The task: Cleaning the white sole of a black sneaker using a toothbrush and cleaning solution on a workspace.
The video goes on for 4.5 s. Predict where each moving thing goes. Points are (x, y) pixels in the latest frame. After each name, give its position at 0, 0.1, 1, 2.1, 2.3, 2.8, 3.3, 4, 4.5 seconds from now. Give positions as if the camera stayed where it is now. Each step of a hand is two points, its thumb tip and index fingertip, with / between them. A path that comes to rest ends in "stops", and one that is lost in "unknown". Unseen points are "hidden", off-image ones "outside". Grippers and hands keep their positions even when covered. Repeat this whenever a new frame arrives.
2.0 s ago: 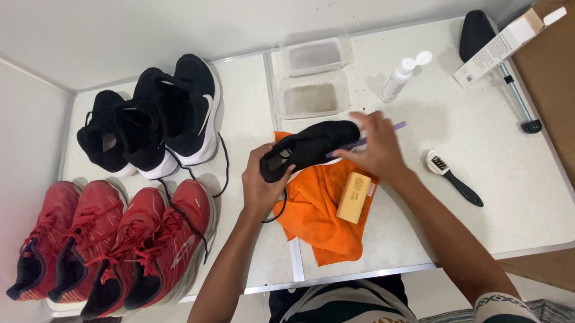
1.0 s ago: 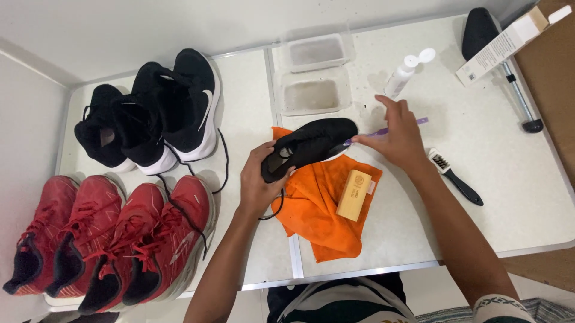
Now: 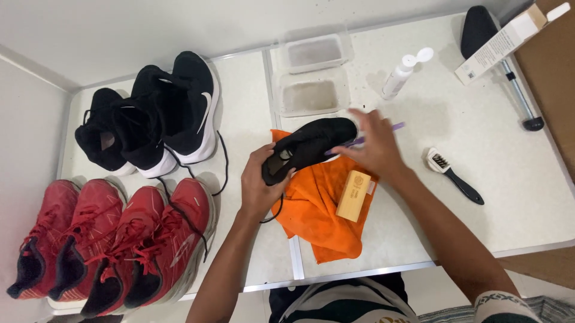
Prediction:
purple toothbrush: (363, 140) (355, 141) (361, 144) (372, 128) (360, 133) (364, 143) (377, 136) (378, 136) (384, 133)
right hand: (334, 153)/(350, 110) (327, 154)/(338, 113) (336, 155)/(353, 118) (374, 132)/(370, 127) (367, 134)/(361, 131) (345, 151)/(359, 133) (354, 146)/(372, 121) (354, 150)/(369, 118) (361, 145)/(376, 116)

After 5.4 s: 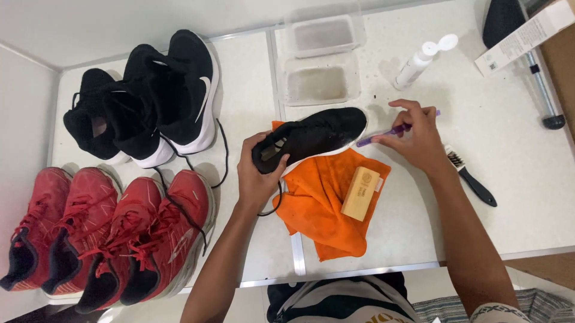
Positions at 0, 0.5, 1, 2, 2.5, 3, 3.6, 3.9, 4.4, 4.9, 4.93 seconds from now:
purple toothbrush: (396, 130) (389, 131) (379, 135) (387, 131) (401, 127) (388, 129) (381, 133) (400, 125) (386, 130) (371, 138) (372, 137)
right hand: (374, 141)/(392, 108) (365, 142)/(382, 111) (354, 149)/(369, 115) (361, 145)/(378, 110) (376, 139)/(395, 103) (362, 142)/(380, 109) (357, 145)/(375, 111) (372, 136)/(392, 104) (360, 144)/(378, 110) (353, 148)/(368, 114) (353, 147)/(368, 113)

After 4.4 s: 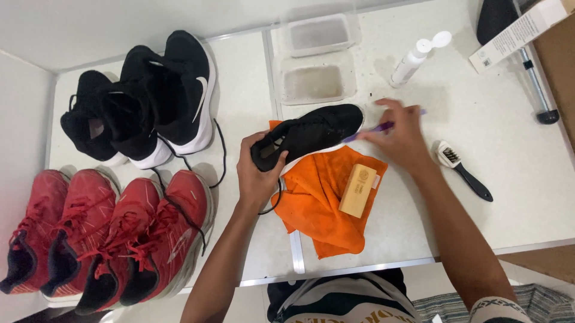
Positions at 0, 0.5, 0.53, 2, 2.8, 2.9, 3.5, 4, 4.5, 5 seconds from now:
purple toothbrush: (384, 127) (369, 135) (369, 134) (395, 122) (392, 123) (376, 131) (389, 122) (395, 122) (377, 132) (370, 135)
right hand: (358, 141)/(375, 107) (351, 146)/(365, 111) (351, 145)/(366, 110) (368, 133)/(388, 101) (365, 135)/(384, 102) (354, 143)/(369, 109) (361, 136)/(380, 102) (367, 132)/(388, 100) (353, 145)/(370, 110) (350, 147)/(366, 112)

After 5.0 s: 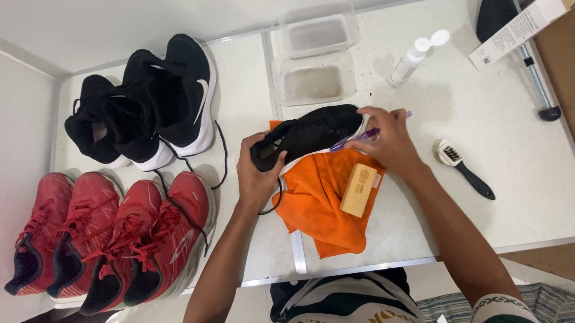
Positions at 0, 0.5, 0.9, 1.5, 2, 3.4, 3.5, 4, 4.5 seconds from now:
purple toothbrush: (369, 134) (389, 121) (391, 121) (385, 121) (367, 130) (388, 122) (368, 130) (368, 133) (381, 129)
right hand: (349, 146)/(365, 111) (363, 134)/(380, 101) (364, 131)/(383, 99) (356, 132)/(376, 102) (344, 139)/(359, 113) (359, 131)/(374, 104) (346, 138)/(357, 110) (346, 142)/(358, 110) (354, 139)/(380, 89)

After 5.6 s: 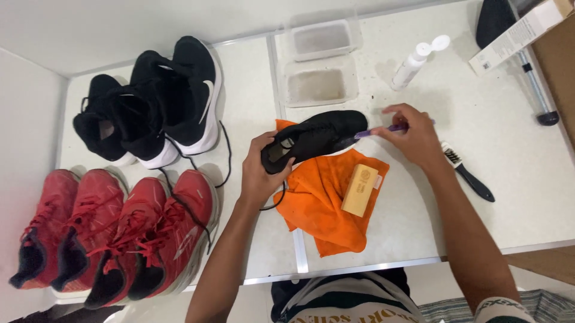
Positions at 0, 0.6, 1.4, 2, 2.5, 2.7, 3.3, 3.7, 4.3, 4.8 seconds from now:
purple toothbrush: (394, 128) (357, 59) (326, 30) (324, 32) (324, 26) (327, 36) (323, 83) (315, 83) (316, 91) (346, 78)
left hand: (293, 158)/(272, 140) (291, 162)/(270, 140) (289, 162)/(268, 135) (288, 162)/(267, 135) (287, 162)/(267, 135) (287, 161)/(266, 136) (286, 160)/(265, 138) (286, 160)/(264, 138) stops
right hand: (372, 133)/(384, 113) (367, 69)/(362, 62) (335, 36)/(332, 37) (336, 41)/(332, 39) (335, 33)/(332, 32) (334, 43)/(330, 37) (336, 89)/(329, 82) (329, 90)/(323, 83) (332, 91)/(324, 86) (353, 85)/(348, 74)

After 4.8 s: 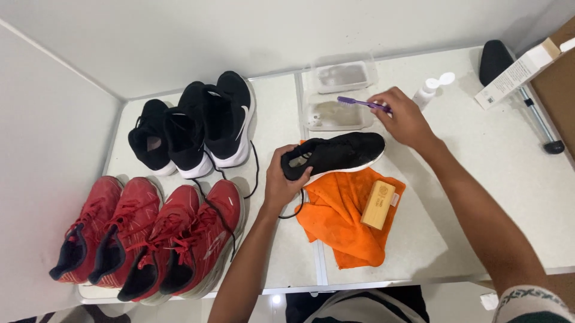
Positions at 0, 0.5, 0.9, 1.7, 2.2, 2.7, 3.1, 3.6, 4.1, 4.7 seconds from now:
purple toothbrush: (367, 104) (372, 111) (380, 115) (391, 134) (399, 144) (382, 153) (378, 155) (379, 153) (389, 149) (375, 156)
right hand: (373, 110)/(369, 101) (380, 119)/(375, 110) (389, 121)/(385, 112) (394, 136)/(393, 131) (386, 145)/(403, 134) (374, 153)/(391, 135) (369, 155)/(386, 136) (370, 154)/(387, 133) (385, 149)/(402, 127) (366, 158)/(381, 134)

